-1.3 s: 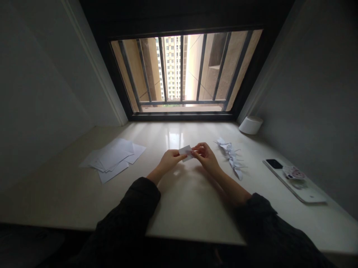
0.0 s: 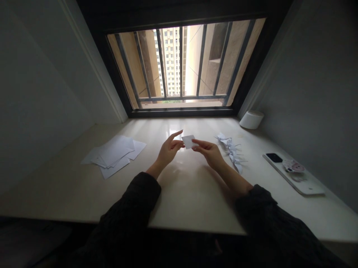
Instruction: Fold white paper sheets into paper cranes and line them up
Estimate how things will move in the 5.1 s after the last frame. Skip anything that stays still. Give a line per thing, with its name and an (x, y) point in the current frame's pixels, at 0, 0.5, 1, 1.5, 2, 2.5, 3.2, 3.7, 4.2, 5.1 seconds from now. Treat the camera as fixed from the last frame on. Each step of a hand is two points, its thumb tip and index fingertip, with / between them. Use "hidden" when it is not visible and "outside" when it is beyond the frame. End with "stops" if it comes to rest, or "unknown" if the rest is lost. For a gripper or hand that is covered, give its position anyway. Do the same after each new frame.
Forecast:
left hand: (185, 144)/(183, 134) (186, 146)/(187, 143) (187, 145)/(188, 142) (187, 147)/(186, 140) (185, 146)/(185, 141) stops

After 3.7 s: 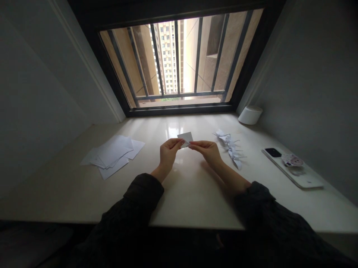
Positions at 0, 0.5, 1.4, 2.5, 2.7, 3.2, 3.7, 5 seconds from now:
left hand: (184, 142)/(182, 140) (185, 143)/(184, 141) (184, 142)/(183, 141) (185, 143)/(182, 142) (184, 143)/(179, 141) (184, 142)/(175, 145) (188, 143)/(179, 147) (186, 143)/(179, 142)
right hand: (190, 146)/(191, 142) (192, 145)/(193, 141) (192, 145)/(193, 140) (192, 146)/(193, 141) (193, 145)/(193, 140) (191, 146)/(193, 140) (190, 147)/(198, 144) (190, 146)/(196, 141)

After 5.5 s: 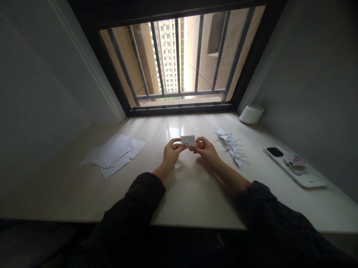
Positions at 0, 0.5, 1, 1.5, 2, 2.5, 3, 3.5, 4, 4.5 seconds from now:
left hand: (188, 145)/(182, 141) (181, 142)/(178, 133) (184, 142)/(180, 132) (183, 142)/(184, 137) (184, 143)/(185, 139) (188, 144)/(187, 138) (187, 144)/(186, 137) stops
right hand: (190, 147)/(197, 143) (190, 147)/(198, 143) (189, 147)/(188, 142) (187, 153)/(187, 138) (189, 148)/(187, 142) (192, 143)/(192, 144) (192, 143)/(192, 141) stops

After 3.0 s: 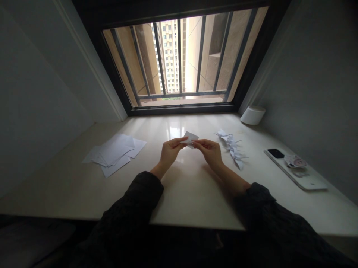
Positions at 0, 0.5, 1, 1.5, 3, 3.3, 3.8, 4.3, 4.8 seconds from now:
left hand: (188, 144)/(187, 137) (187, 143)/(186, 137) (188, 144)/(187, 137) (188, 143)/(186, 135) (188, 144)/(188, 137) (191, 146)/(190, 143) (192, 146)/(191, 150) stops
right hand: (193, 143)/(193, 142) (193, 143)/(193, 142) (193, 143)/(195, 141) (194, 142)/(195, 141) (196, 142)/(202, 143) (197, 142)/(203, 142) (194, 144)/(204, 144) (194, 144)/(200, 141) (195, 145)/(200, 142)

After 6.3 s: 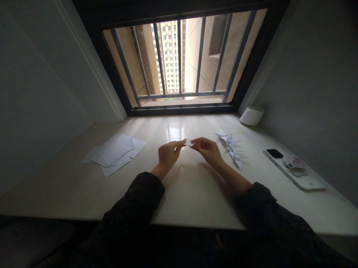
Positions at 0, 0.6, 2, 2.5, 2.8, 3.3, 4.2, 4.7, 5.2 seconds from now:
small folded white paper: (188, 143) (189, 139) (192, 137) (192, 137) (193, 137) (190, 140) stops
left hand: (184, 145)/(186, 140) (187, 144)/(187, 140) (188, 143)/(185, 137) (188, 143)/(185, 137) (191, 145)/(183, 136) (192, 146)/(192, 147) (190, 146)/(191, 147) (189, 145)/(190, 148) (192, 149)/(191, 150)
right hand: (192, 146)/(191, 142) (191, 148)/(192, 143) (194, 143)/(195, 142) (195, 143)/(200, 143) (196, 143)/(206, 143) (194, 145)/(206, 147) (195, 143)/(204, 142) (194, 145)/(203, 142) (198, 140)/(197, 138)

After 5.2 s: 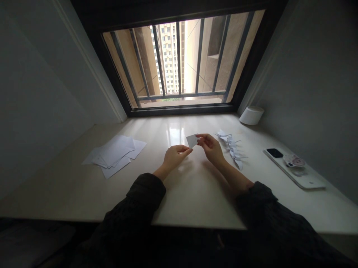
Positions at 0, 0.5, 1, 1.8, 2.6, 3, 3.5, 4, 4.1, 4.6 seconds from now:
small folded white paper: (192, 141) (189, 148) (187, 143) (187, 140) stops
left hand: (193, 150)/(191, 150) (189, 145)/(189, 146) (189, 145)/(183, 135) (188, 144)/(187, 142) (188, 143)/(186, 143) stops
right hand: (198, 141)/(197, 138) (193, 146)/(192, 142) (192, 150)/(190, 141) (192, 147)/(193, 143) (193, 145)/(194, 139) stops

